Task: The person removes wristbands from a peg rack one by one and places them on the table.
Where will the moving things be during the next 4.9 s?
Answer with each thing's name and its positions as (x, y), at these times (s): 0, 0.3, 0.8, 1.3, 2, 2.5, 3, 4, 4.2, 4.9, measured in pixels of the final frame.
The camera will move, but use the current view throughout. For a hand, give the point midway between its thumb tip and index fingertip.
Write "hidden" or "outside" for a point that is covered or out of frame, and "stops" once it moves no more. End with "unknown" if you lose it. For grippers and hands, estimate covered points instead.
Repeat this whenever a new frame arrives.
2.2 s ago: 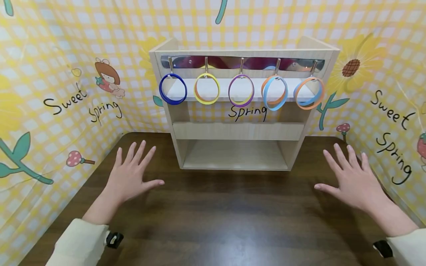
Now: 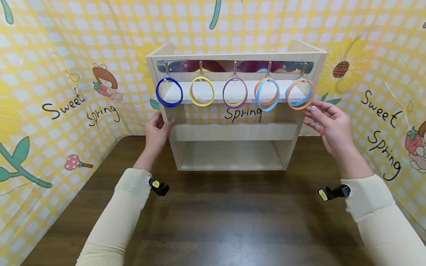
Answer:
orange wristband: (300, 94) (300, 94) (300, 94) (301, 95) (304, 92) (291, 100) (261, 127) (215, 169) (208, 174) (196, 183)
right hand: (302, 106) (301, 104) (299, 104) (299, 103) (304, 98) (292, 105) (262, 130) (217, 165) (210, 170) (197, 178)

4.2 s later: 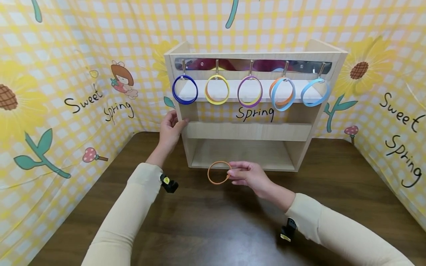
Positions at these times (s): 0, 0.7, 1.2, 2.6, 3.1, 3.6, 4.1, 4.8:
orange wristband: (220, 172) (207, 180) (203, 180) (203, 185) stops
right hand: (222, 168) (208, 175) (205, 176) (202, 180) (204, 179) (212, 170) (231, 158) (270, 135)

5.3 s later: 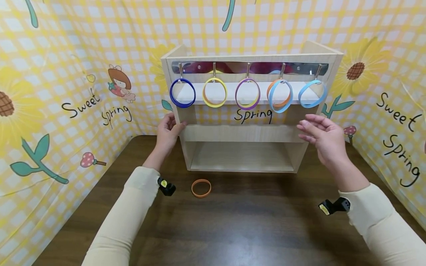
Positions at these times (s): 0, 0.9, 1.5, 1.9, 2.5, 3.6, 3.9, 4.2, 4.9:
light blue wristband: (312, 94) (313, 94) (312, 94) (313, 94) (314, 94) (310, 102) (288, 120) (266, 141) (234, 172)
right hand: (295, 120) (311, 104) (312, 101) (314, 100) (315, 98) (315, 104) (293, 120) (271, 139) (236, 168)

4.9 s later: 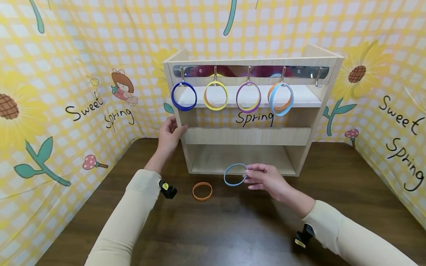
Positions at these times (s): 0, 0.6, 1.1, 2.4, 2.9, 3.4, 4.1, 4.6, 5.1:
light blue wristband: (236, 174) (229, 181) (226, 187) (225, 191) stops
right hand: (237, 171) (231, 176) (227, 181) (224, 184) (226, 183) (238, 166) (259, 136) (275, 118) (279, 110)

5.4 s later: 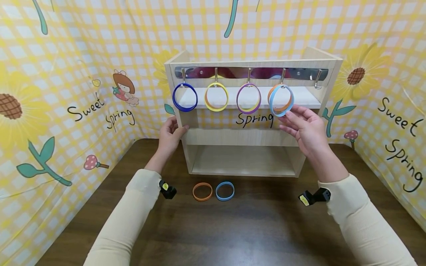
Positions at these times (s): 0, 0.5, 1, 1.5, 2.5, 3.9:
light blue wristband: (282, 100) (285, 100) (288, 95) (282, 113) (257, 171) (249, 192)
right hand: (279, 109) (281, 106) (287, 102) (282, 117) (258, 170) (249, 189)

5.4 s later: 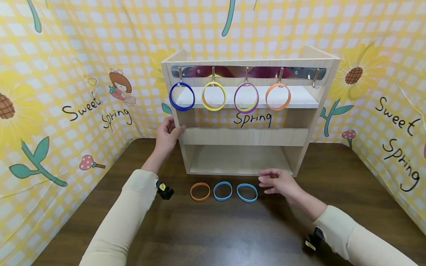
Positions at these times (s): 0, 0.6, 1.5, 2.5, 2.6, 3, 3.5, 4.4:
orange wristband: (278, 97) (278, 97) (278, 97) (278, 96) (278, 96) (281, 96) (287, 93) (281, 154)
right hand: (252, 175) (265, 137) (270, 112) (274, 107) (275, 106) (281, 102) (288, 100) (282, 152)

